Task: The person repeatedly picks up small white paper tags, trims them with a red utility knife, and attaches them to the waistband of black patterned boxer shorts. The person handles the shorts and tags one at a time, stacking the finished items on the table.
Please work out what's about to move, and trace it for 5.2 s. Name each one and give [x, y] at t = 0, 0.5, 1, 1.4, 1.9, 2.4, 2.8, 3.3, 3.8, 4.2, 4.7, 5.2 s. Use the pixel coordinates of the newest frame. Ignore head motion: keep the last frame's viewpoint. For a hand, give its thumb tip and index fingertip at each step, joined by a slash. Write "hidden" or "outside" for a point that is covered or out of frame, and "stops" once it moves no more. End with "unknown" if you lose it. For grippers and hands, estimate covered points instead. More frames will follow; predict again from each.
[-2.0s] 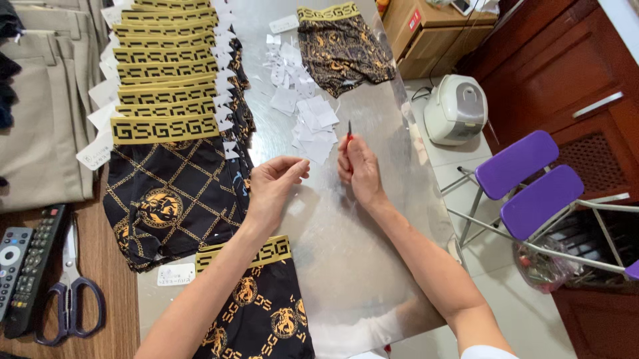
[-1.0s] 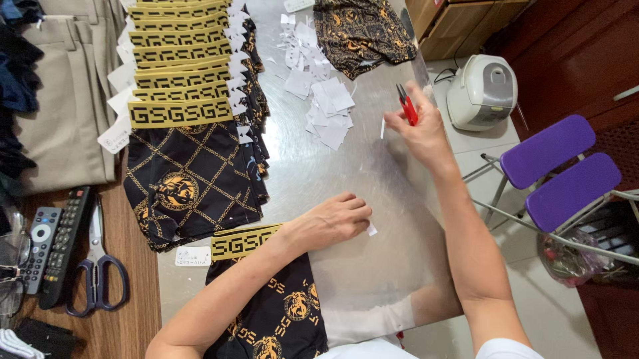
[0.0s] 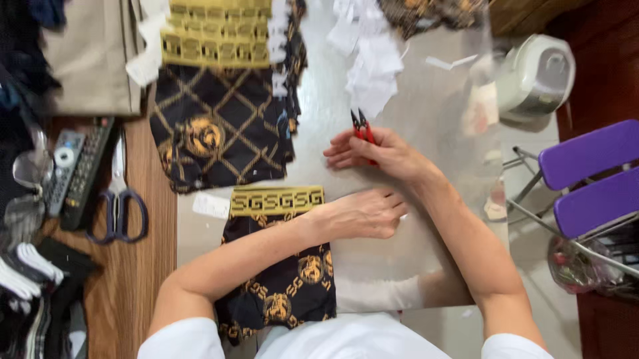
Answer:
red thread snips: [363, 133] [411, 97] [430, 97] [408, 107] [397, 111] [368, 127] stops
small white paper tag: [403, 215] [410, 216] [386, 135] [373, 128] [368, 123] [359, 110] [361, 113] [361, 114] [362, 114] [360, 115] [357, 115] [351, 118]
left hand: [386, 219]/[383, 213] [390, 218]/[389, 213] [373, 144]/[377, 140] [372, 132]/[371, 130] [365, 128]/[367, 125] [354, 105]/[356, 102] [355, 109]/[359, 105] [357, 110]/[360, 104] [357, 111]/[360, 106] [357, 109]/[361, 106] [356, 110]/[361, 109] [352, 113]/[355, 112]
right hand: [355, 143]/[336, 145] [397, 100]/[383, 97] [412, 101]/[400, 107] [381, 117]/[383, 118] [379, 116]/[377, 123] [379, 122]/[357, 125] [374, 124]/[356, 131] [374, 125]/[359, 134] [375, 123]/[357, 132] [379, 123]/[357, 133] [380, 121]/[361, 137] [377, 121]/[359, 138]

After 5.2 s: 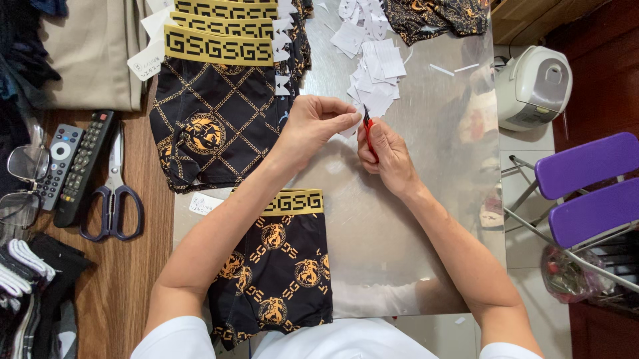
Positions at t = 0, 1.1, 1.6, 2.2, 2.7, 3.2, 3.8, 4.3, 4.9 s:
red thread snips: [368, 130] [407, 115] [388, 125] [371, 130] [371, 130] [374, 130] [379, 131] [409, 112] [383, 118]
small white paper tag: [352, 122] [365, 121] [356, 104] [354, 104] [354, 104] [354, 106] [352, 109] [367, 118] [334, 89]
left hand: [354, 117]/[357, 115] [355, 126]/[362, 115] [354, 111]/[354, 116] [351, 107]/[349, 115] [351, 108]/[350, 115] [353, 111]/[352, 116] [350, 115]/[351, 118] [359, 124]/[362, 111] [331, 91]/[333, 84]
right hand: [379, 125]/[360, 142] [374, 125]/[394, 123] [398, 114]/[381, 126] [382, 122]/[362, 137] [381, 123]/[363, 140] [382, 122]/[367, 140] [388, 118]/[373, 137] [379, 121]/[395, 121] [371, 115]/[357, 112]

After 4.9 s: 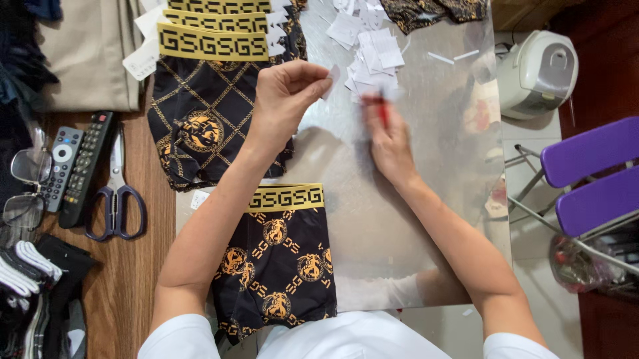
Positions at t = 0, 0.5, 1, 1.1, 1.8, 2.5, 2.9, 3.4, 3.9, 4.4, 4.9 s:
red thread snips: [381, 110] [364, 111] [358, 118] [357, 118] [358, 121] [358, 125] [358, 125] [384, 117] [397, 119] [403, 119] [401, 122]
small white paper tag: [330, 82] [340, 89] [346, 95] [346, 94] [349, 97] [346, 109] [346, 109] [346, 103] [358, 113] stops
left hand: [328, 83]/[329, 77] [335, 90]/[335, 77] [342, 95]/[342, 86] [342, 95]/[342, 86] [343, 97]/[343, 88] [342, 105]/[345, 97] [344, 107]/[347, 99] [342, 95]/[344, 91] [357, 111]/[356, 107] stops
right hand: [369, 106]/[355, 104] [370, 117]/[354, 124] [364, 122]/[349, 133] [364, 122]/[349, 134] [368, 125]/[355, 139] [369, 125]/[356, 142] [370, 125]/[356, 144] [372, 120]/[371, 122] [367, 117]/[387, 124] [375, 118]/[394, 128] [368, 122]/[393, 129]

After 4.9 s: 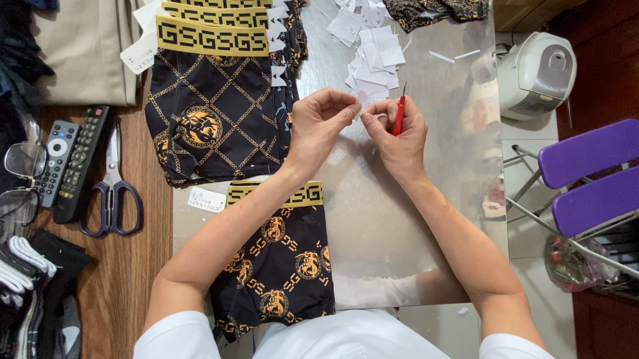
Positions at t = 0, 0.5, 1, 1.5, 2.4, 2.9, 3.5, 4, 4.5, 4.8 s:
red thread snips: [399, 114] [516, 73] [526, 67] [366, 113] [358, 105] [366, 111] [361, 115] [360, 115] [366, 115] [365, 113]
small white paper tag: [360, 107] [340, 89] [337, 81] [345, 86] [349, 95] [344, 92] [344, 109] [344, 110] [349, 103] [350, 103]
left hand: [356, 107]/[356, 102] [337, 87]/[339, 81] [334, 81]/[335, 79] [336, 79]/[340, 77] [343, 84]/[347, 83] [337, 79]/[344, 81] [344, 96]/[345, 99] [342, 94]/[345, 97] [344, 91]/[346, 93] [345, 91]/[348, 92]
right hand: [366, 114]/[391, 121] [477, 62]/[488, 70] [515, 49]/[505, 58] [372, 102]/[357, 120] [366, 107]/[357, 124] [370, 106]/[362, 126] [369, 113]/[358, 132] [371, 113]/[361, 131] [370, 107]/[359, 126] [370, 106]/[360, 125]

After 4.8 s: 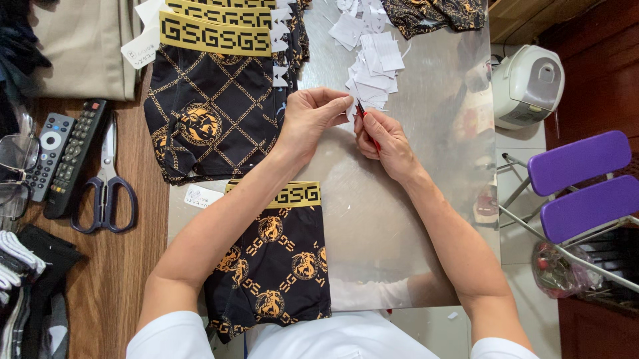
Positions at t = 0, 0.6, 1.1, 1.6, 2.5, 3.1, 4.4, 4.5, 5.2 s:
red thread snips: [365, 122] [372, 128] [369, 130] [367, 122] [416, 110] [447, 102] stops
small white paper tag: [351, 111] [348, 116] [346, 122] [351, 122] [349, 109] [366, 113] [342, 187] [337, 189] [319, 196]
left hand: [347, 98]/[350, 100] [346, 102]/[348, 105] [347, 110]/[346, 111] [346, 108]/[347, 110] [349, 104]/[348, 92] [364, 121]/[362, 99] [312, 199]/[316, 182] [309, 198]/[311, 184] [301, 202]/[308, 175]
right hand: [370, 115]/[360, 132] [377, 118]/[360, 134] [373, 122]/[362, 141] [373, 122]/[365, 140] [426, 92]/[424, 90] [372, 111]/[368, 109] [354, 181]/[352, 179] [349, 184]/[346, 181] [346, 189]/[343, 183]

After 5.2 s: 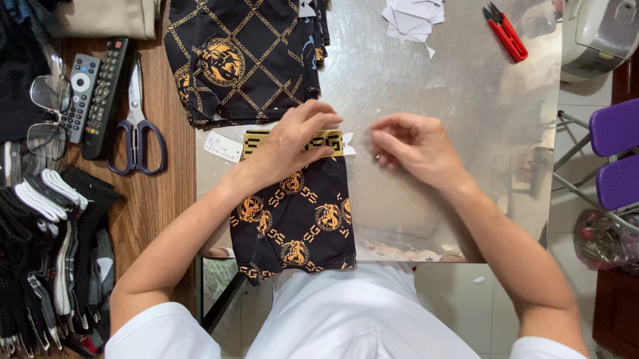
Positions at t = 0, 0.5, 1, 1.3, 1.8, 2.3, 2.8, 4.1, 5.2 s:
small white paper tag: [347, 145] [347, 145] [347, 143] [343, 146] [332, 95] [320, 37] outside outside hidden
black boxer shorts with gold SG lion print: [294, 202] [293, 203] [292, 202] [290, 205] [293, 211] [236, 88] [241, 46] stops
left hand: [328, 151]/[336, 121] [317, 159]/[315, 127] [318, 159]/[314, 131] [313, 160]/[311, 136] [269, 166]/[261, 148] [185, 10]/[178, 2] outside [347, 155]/[351, 141] [334, 84]/[307, 4]
right hand: [377, 138]/[374, 133] [350, 140]/[353, 136] [338, 151]/[341, 133] [335, 156]/[338, 142] [335, 157]/[335, 146] [299, 23]/[302, 17] outside outside outside

